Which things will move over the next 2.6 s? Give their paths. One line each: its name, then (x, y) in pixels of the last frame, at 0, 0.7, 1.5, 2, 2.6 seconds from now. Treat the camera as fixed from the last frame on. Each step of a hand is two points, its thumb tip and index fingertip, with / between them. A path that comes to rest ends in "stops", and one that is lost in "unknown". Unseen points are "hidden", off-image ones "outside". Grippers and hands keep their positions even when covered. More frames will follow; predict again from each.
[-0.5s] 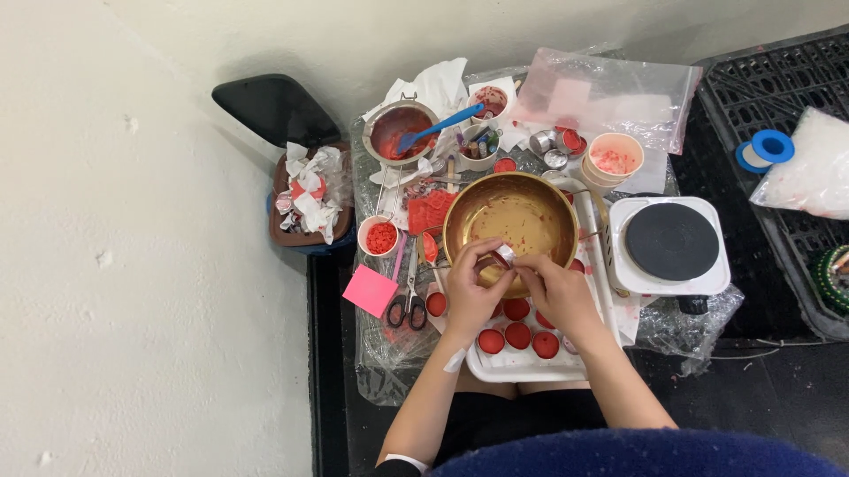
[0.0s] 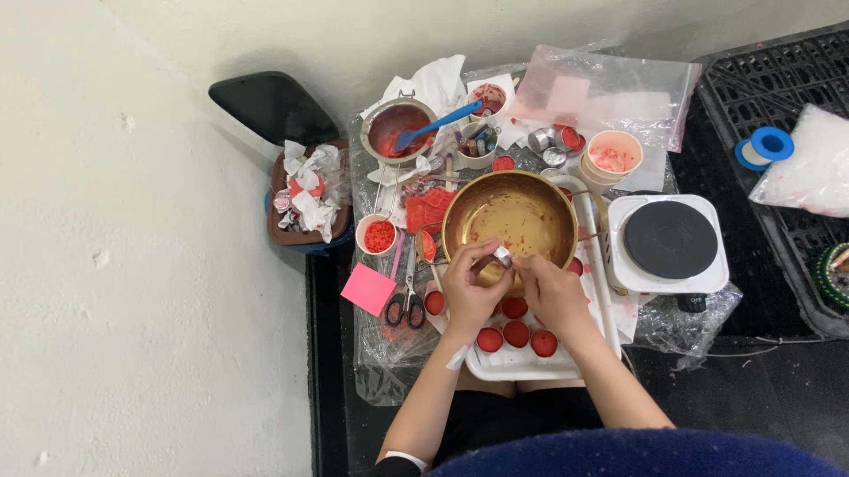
left hand: (511, 267)/(498, 243) (510, 269)/(498, 241) (511, 272)/(501, 246) (492, 264)/(488, 233) (504, 267)/(498, 235)

